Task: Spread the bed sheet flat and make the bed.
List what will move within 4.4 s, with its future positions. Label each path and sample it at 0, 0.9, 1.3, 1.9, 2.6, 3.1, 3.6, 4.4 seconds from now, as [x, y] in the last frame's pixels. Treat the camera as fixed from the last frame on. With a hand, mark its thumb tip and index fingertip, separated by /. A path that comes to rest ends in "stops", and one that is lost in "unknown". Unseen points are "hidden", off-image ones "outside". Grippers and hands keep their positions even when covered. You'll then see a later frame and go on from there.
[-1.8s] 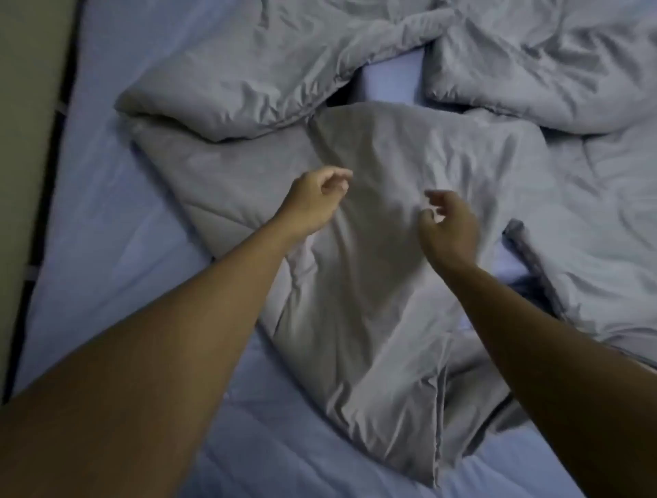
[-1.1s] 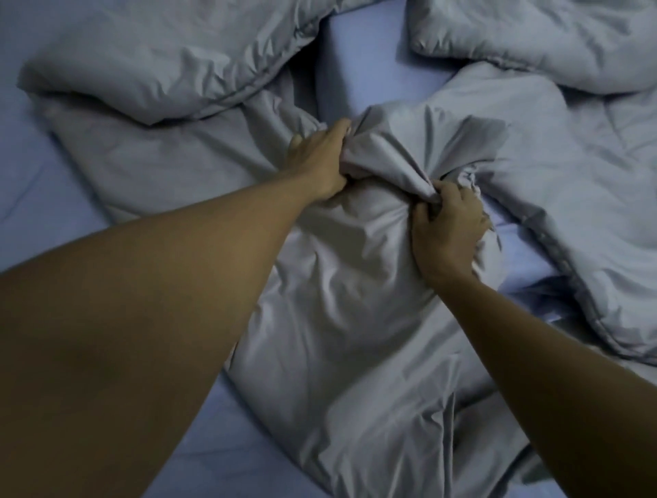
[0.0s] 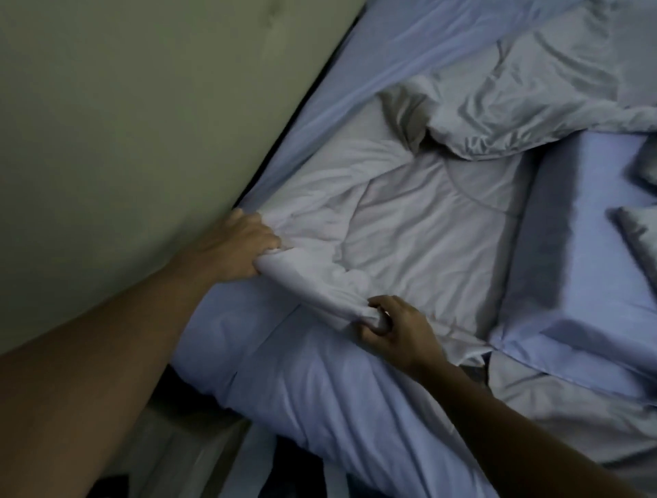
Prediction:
grey quilted comforter: [431, 216] [322, 278] [323, 278] outside stops
left hand: [263, 268]/[273, 257] [204, 281]/[204, 279] [216, 335]/[211, 304] [220, 333]/[211, 302] [501, 464]/[506, 440] outside outside outside
right hand: [357, 329]/[368, 305] [223, 410]/[199, 389] [269, 370]/[278, 334] [273, 362]/[267, 334] outside/[558, 486] outside outside outside

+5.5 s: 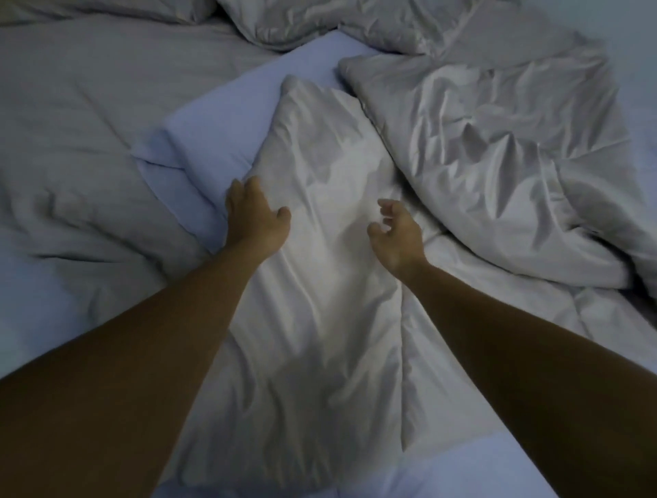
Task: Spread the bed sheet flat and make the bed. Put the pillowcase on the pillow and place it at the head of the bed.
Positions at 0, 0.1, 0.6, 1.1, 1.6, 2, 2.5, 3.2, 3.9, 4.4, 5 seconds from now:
grey quilted comforter: [339, 216] [339, 216] [329, 244] [339, 246] [348, 323] [367, 427] outside outside [286, 241] stops
left hand: [284, 208]/[254, 179] [286, 214]/[244, 178] [282, 247]/[279, 234] [276, 325]/[274, 294] outside outside outside outside outside outside outside
right hand: [372, 223]/[380, 204] [361, 206]/[380, 192] [341, 199]/[384, 150] [384, 274]/[384, 228] outside/[478, 488] outside outside outside outside outside outside

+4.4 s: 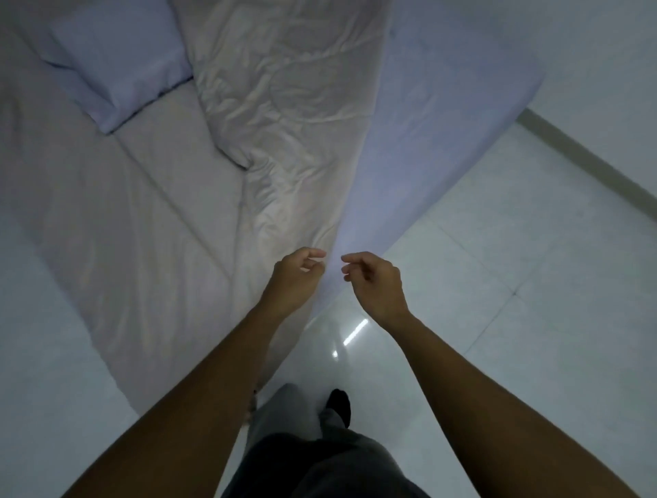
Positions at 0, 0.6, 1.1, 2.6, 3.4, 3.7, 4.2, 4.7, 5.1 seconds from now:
grey quilted comforter: [195, 185] [195, 185] [195, 185] [195, 185] [195, 185] [284, 46] [290, 33] outside outside
left hand: [320, 263]/[325, 254] [486, 109]/[491, 104] [565, 4]/[566, 0] outside [270, 21]/[257, 21] [269, 54]/[234, 41] [285, 31]/[272, 41] [367, 15]/[318, 23] outside/[423, 24]
right hand: [359, 267]/[344, 261] [542, 125]/[528, 118] [604, 19]/[592, 15] outside [282, 8]/outside [287, 34]/[276, 22] [303, 29]/[299, 25] [375, 6]/[361, 8] [446, 3]/outside

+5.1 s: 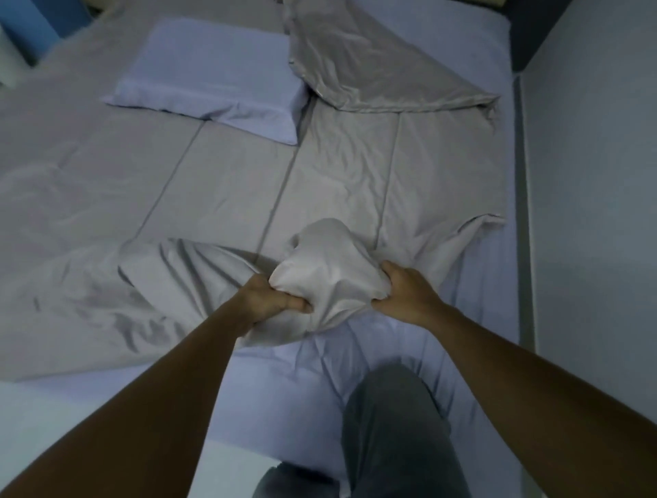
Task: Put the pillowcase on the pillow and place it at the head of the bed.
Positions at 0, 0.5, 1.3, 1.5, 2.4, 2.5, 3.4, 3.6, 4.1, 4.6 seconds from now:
grey quilted comforter: [267, 200] [285, 238] [328, 129] stops
left hand: [316, 315]/[295, 294] [432, 463]/[394, 382] outside outside outside outside [612, 23]/[607, 24] outside outside outside
right hand: [368, 302]/[380, 286] [462, 425]/[459, 395] outside outside outside outside [634, 36]/[621, 33] [620, 2]/outside outside outside

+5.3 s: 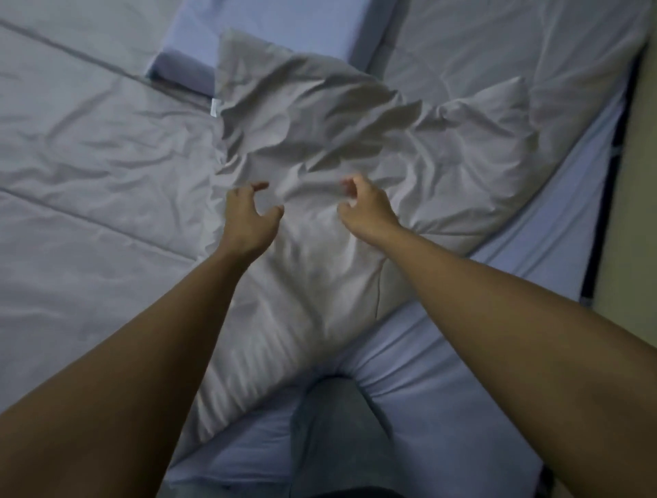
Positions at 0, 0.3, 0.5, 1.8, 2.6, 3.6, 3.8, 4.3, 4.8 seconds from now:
grey quilted comforter: [287, 195] [292, 201] [292, 205] [400, 403] [518, 474] [518, 425] [509, 425] [505, 430] [508, 441]
left hand: [282, 203]/[269, 185] [268, 216]/[229, 188] [272, 221]/[223, 197] outside outside outside outside outside/[524, 494] outside/[525, 494]
right hand: [343, 203]/[340, 187] [330, 157]/[341, 110] [335, 164]/[350, 109] outside/[572, 481] outside outside outside outside outside

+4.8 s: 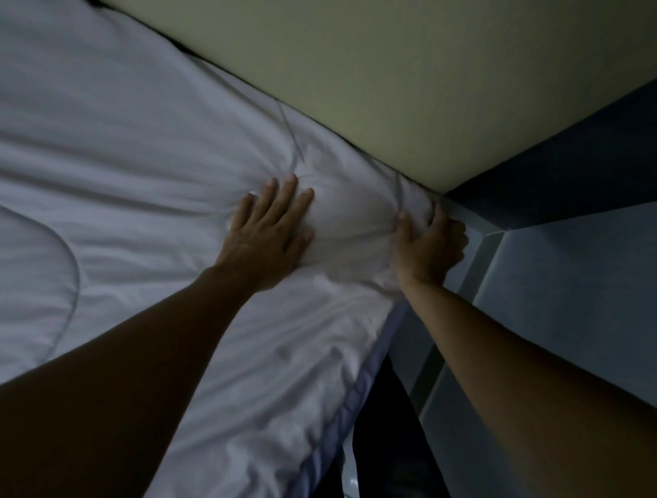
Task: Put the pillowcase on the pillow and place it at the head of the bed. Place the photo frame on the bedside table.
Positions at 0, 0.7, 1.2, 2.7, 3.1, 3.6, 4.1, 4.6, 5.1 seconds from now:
grey quilted comforter: [185, 216] [175, 212] [97, 241] stops
left hand: [309, 227]/[306, 186] [327, 241]/[316, 191] [236, 351]/[220, 288] unknown
right hand: [407, 214]/[437, 205] [430, 227]/[443, 217] [335, 322]/[304, 294] unknown

